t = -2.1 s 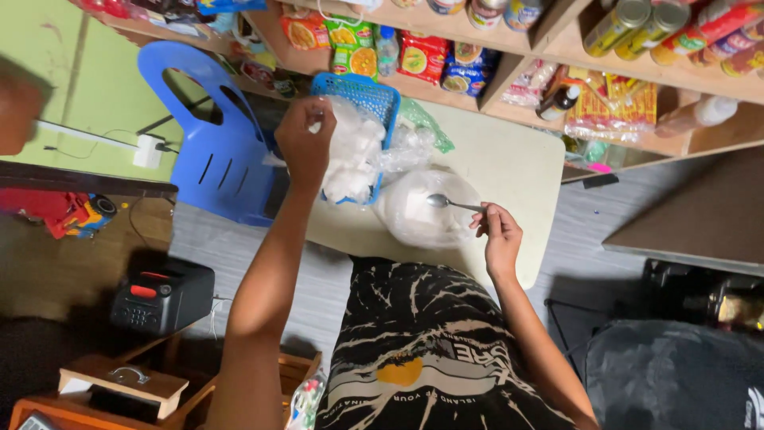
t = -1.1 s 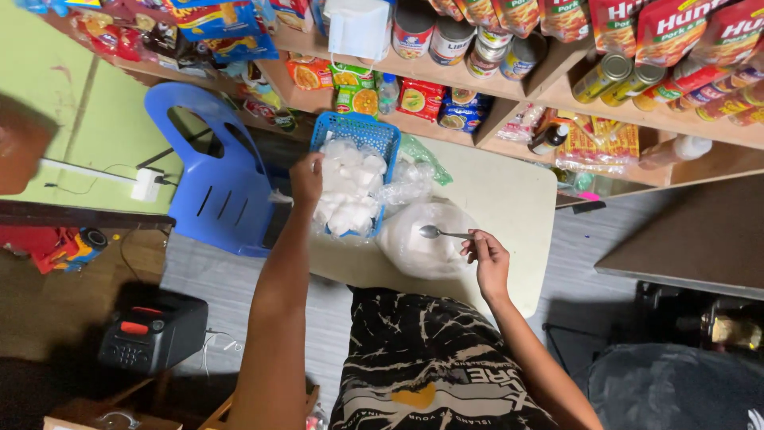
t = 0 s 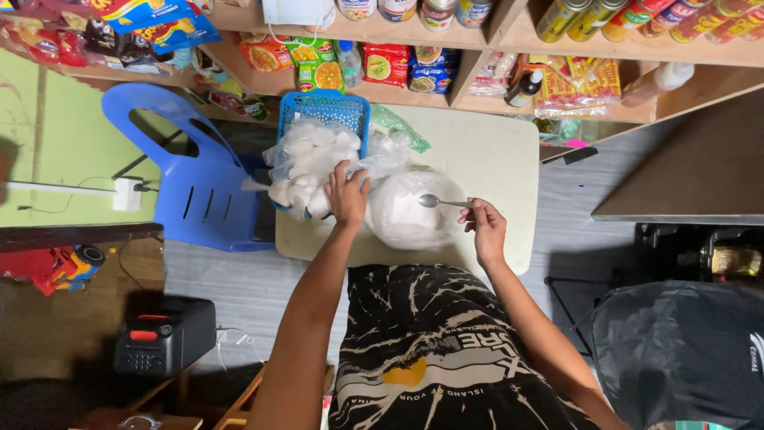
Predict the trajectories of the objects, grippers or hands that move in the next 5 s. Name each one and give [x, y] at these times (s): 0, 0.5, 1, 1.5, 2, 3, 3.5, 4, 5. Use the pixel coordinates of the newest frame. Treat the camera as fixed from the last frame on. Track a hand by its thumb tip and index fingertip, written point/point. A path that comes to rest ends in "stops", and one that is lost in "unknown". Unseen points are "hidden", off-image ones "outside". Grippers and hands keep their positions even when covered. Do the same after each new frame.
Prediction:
metal spoon: [448, 203] [449, 206] [443, 211] [442, 209] hidden hidden hidden hidden [426, 198]
small clear plastic bag: hidden [378, 187] [382, 201] [405, 203] [422, 220] [403, 193] [375, 204] [388, 208] [394, 223]
empty clear plastic bag: hidden hidden hidden hidden hidden [447, 128] [368, 144] [357, 163] [368, 178]
left hand: [369, 184]/[363, 171] [369, 186]/[365, 181] [367, 206]/[367, 203] [380, 211]/[382, 204] [394, 218]/[390, 215] [376, 203]/[374, 204] [358, 199]/[353, 194] [380, 204]/[374, 201] [389, 208]/[376, 201]
right hand: [478, 202]/[467, 201] [475, 204]/[465, 204] [462, 213]/[457, 212] [459, 214]/[459, 205] [453, 207]/[449, 211] [458, 135]/[462, 116] [369, 155]/[365, 148] [354, 161]/[356, 152] [468, 204]/[476, 203]

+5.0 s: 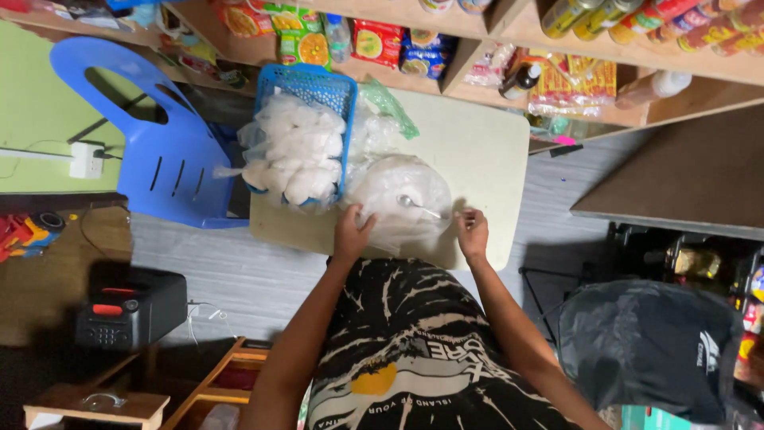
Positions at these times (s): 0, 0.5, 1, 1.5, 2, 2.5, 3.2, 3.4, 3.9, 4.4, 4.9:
small clear plastic bag: [380, 231] [400, 231] [409, 232] [406, 229] [406, 234] [402, 237] [400, 232] [399, 230] [396, 233] [402, 230] [404, 230]
left hand: [375, 215]/[362, 206] [395, 229]/[394, 211] [403, 235]/[400, 224] [395, 226]/[391, 220] [395, 234]/[392, 227] [387, 230]/[389, 227] [392, 228]/[386, 214] [400, 231]/[391, 217] [391, 229]/[380, 216] [392, 228]/[387, 220] [395, 225]/[392, 223]
right hand: [456, 213]/[464, 211] [409, 232]/[406, 231] [419, 224]/[416, 224] [418, 232]/[423, 223] [421, 227]/[419, 225] [412, 232]/[413, 239] [407, 241]/[418, 234] [408, 231]/[413, 226] [398, 245]/[404, 238] [411, 228]/[416, 228] [414, 235]/[415, 226]

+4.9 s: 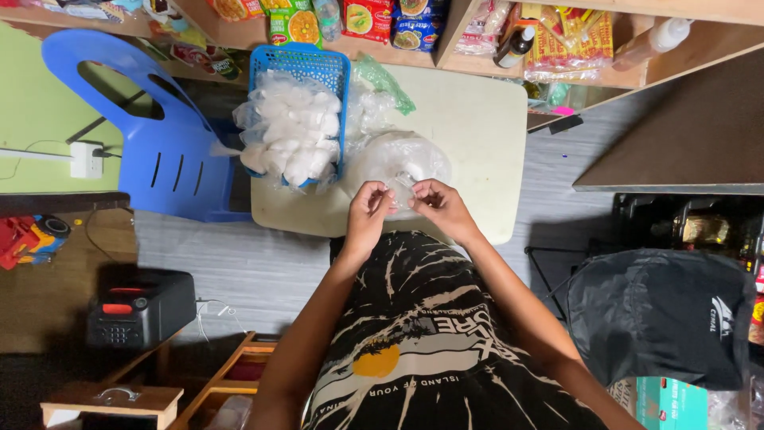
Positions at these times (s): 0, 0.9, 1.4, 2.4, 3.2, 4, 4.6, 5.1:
metal spoon: hidden hidden hidden [427, 183] [426, 167] [431, 184] [420, 183] [430, 177]
small clear plastic bag: [401, 198] [397, 196] [402, 194] [369, 187] [363, 187] [373, 191] [385, 194] [381, 192]
left hand: [392, 194]/[389, 192] [394, 200]/[383, 192] [388, 189]/[387, 187] [363, 187]/[357, 172] [359, 189]/[353, 171] [371, 192]/[366, 172] [388, 197]/[384, 175] [377, 199]/[374, 179]
right hand: [411, 202]/[412, 193] [406, 201]/[412, 201] [415, 196]/[418, 192] [440, 194]/[443, 188] [439, 166]/[434, 165] [456, 177]/[447, 180] [441, 176]/[435, 178] [460, 177]/[452, 177]

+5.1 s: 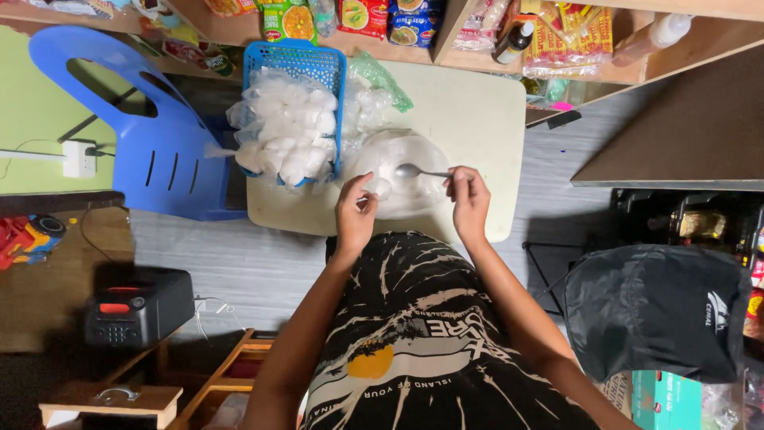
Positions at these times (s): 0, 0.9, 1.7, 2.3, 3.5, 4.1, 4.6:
metal spoon: [429, 173] [431, 185] [417, 177] [407, 169] [393, 191] [416, 167] [417, 184]
right hand: [458, 173]/[450, 173] [456, 181]/[447, 182] [442, 176]/[433, 176] [418, 162]/[410, 161] [401, 196]/[393, 189] [429, 165]/[421, 162] [434, 177]/[424, 180]

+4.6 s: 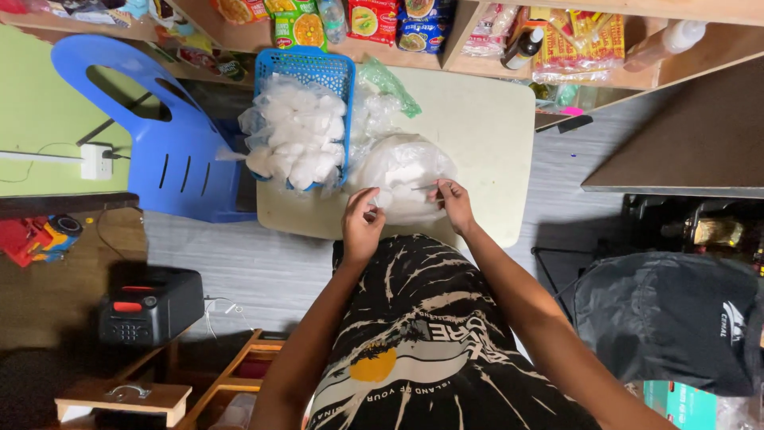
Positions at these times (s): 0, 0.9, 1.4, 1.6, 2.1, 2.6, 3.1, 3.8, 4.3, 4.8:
metal spoon: [424, 188] [399, 194] [420, 173] [419, 163] [410, 176] [425, 175] [405, 186] [403, 175] [418, 181] [410, 186]
right hand: [441, 181]/[431, 184] [412, 200]/[406, 194] [439, 173]/[430, 171] [429, 164]/[422, 159] [423, 168]/[415, 171] [452, 167]/[440, 170] [421, 189]/[414, 184] [417, 172]/[408, 171] [443, 176]/[430, 179] [434, 176]/[423, 181]

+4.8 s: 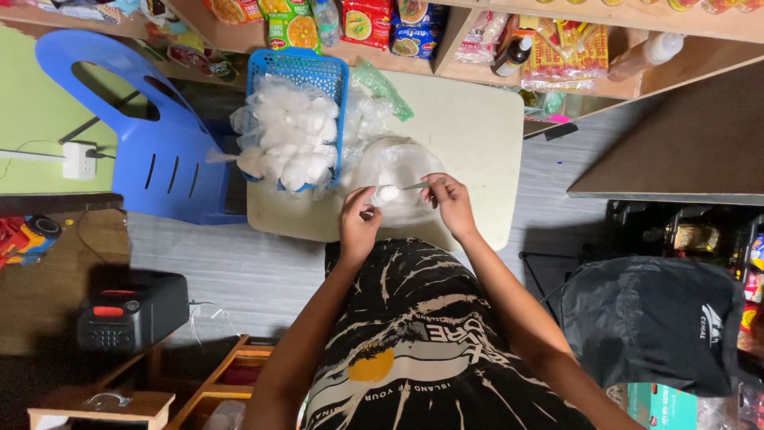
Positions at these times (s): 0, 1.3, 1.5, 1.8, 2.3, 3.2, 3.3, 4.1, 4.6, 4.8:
small clear plastic bag: [380, 199] [384, 199] [388, 203] [385, 205] [377, 202] [323, 158] [323, 158] [321, 141] [325, 132] [325, 132]
left hand: [378, 209]/[373, 188] [381, 210]/[382, 186] [384, 211]/[390, 188] [374, 212]/[382, 192] [385, 212]/[369, 178] [320, 147]/[319, 141] [315, 146]/[313, 140] [306, 138]/[304, 133] [355, 169]/[354, 162] [350, 179]/[355, 171]
right hand: [433, 178]/[422, 182] [416, 197]/[414, 187] [392, 203]/[393, 188] [400, 202]/[397, 194] [403, 194]/[400, 190] [427, 193]/[422, 189] [426, 197]/[421, 193] stops

